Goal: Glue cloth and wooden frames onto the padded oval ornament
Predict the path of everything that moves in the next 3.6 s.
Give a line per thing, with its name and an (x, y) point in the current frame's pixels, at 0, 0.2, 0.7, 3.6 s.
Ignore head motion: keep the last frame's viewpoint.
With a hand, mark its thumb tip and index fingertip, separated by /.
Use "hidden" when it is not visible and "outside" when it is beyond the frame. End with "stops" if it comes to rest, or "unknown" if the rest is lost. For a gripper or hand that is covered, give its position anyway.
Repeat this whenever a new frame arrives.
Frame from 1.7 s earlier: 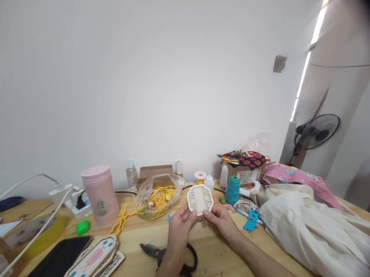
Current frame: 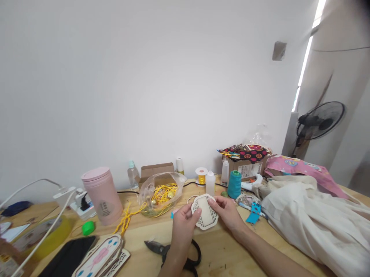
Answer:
padded oval ornament with wooden lattice: (205, 212) (207, 215) (211, 227) (206, 240)
left hand: (203, 207)/(202, 200) (204, 206)/(203, 200) (207, 209)/(209, 205) (202, 228)/(196, 209)
right hand: (209, 200)/(205, 204) (210, 201)/(207, 206) (206, 206)/(206, 210) (195, 248)/(193, 231)

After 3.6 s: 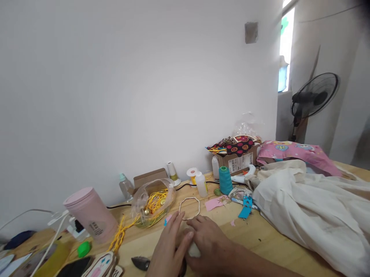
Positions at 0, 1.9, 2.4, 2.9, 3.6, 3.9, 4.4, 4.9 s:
padded oval ornament with wooden lattice: (194, 246) (202, 242) stops
thin wooden frame ring: (189, 208) (189, 208) (189, 208) (185, 204) (180, 197) (177, 199) (185, 201) (163, 210)
white glue bottle with yellow label: (201, 184) (204, 190) (207, 186) (210, 186) (201, 194) (196, 199) (194, 196) (194, 203)
right hand: (185, 256)/(183, 238) (204, 198)/(207, 186) (210, 193)/(213, 181) (214, 185)/(210, 188) (198, 204)/(200, 188) (196, 212)/(194, 195) (194, 209)/(196, 221) (189, 201)/(188, 196)

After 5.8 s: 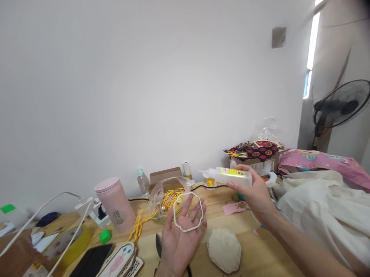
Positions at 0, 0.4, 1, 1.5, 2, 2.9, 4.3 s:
white glue bottle with yellow label: (230, 176) (209, 151) (204, 164) (204, 163) (204, 162) (203, 161) (197, 166)
right hand: (227, 181)/(234, 168) (214, 142)/(210, 142) (201, 155)/(201, 156) (198, 160)/(199, 154) (198, 159)/(200, 154) (197, 160)/(199, 153) (188, 170)/(193, 159)

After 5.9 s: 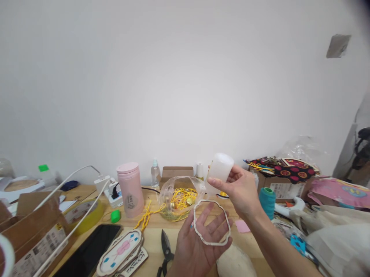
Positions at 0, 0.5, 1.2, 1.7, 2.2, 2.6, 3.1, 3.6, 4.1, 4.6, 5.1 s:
white glue bottle with yellow label: (218, 173) (220, 173) (223, 171) (224, 171) (219, 174) (221, 172) (223, 174) (220, 176) (218, 176) (220, 175) (215, 181)
right hand: (209, 180)/(213, 168) (210, 180)/(214, 168) (212, 178)/(217, 167) (213, 177)/(218, 166) (208, 181)/(213, 170) (210, 180)/(216, 168) (208, 182)/(214, 169) (207, 184)/(213, 171) (208, 182)/(213, 172) (209, 183)/(213, 171) (204, 189)/(210, 179)

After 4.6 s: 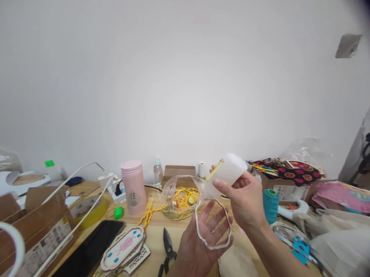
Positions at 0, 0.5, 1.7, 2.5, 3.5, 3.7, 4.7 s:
thin wooden frame ring: (213, 223) (212, 224) (210, 223) (209, 223) (216, 232) stops
white glue bottle with yellow label: (224, 175) (219, 180) (217, 184) (213, 192) (266, 175) (259, 178) (243, 183)
right hand: (213, 182)/(217, 170) (208, 188)/(214, 178) (202, 196)/(209, 184) (200, 210)/(201, 187) (255, 180)/(254, 162) (247, 184)/(247, 168) (230, 195)/(230, 178)

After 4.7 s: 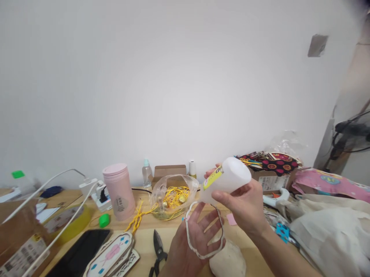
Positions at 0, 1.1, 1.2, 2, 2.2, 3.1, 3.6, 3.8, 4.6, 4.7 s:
thin wooden frame ring: (205, 229) (203, 227) (202, 227) (200, 224) (200, 224) (196, 223) (195, 221) (195, 221) (192, 219) (191, 219)
left hand: (186, 213)/(204, 199) (185, 213)/(202, 198) (186, 213)/(203, 199) (182, 213)/(200, 197) (181, 213)/(199, 197) (176, 212)/(197, 197) (177, 210)/(197, 194) (177, 212)/(197, 196) (178, 214)/(196, 194) (178, 215)/(196, 194)
right hand: (213, 192)/(214, 176) (216, 185)/(219, 170) (214, 187)/(216, 172) (212, 190)/(216, 173) (214, 187)/(217, 173) (216, 188)/(218, 173) (217, 188)/(220, 178) (217, 188)/(220, 177) (219, 193)/(221, 179) (219, 194)/(221, 182)

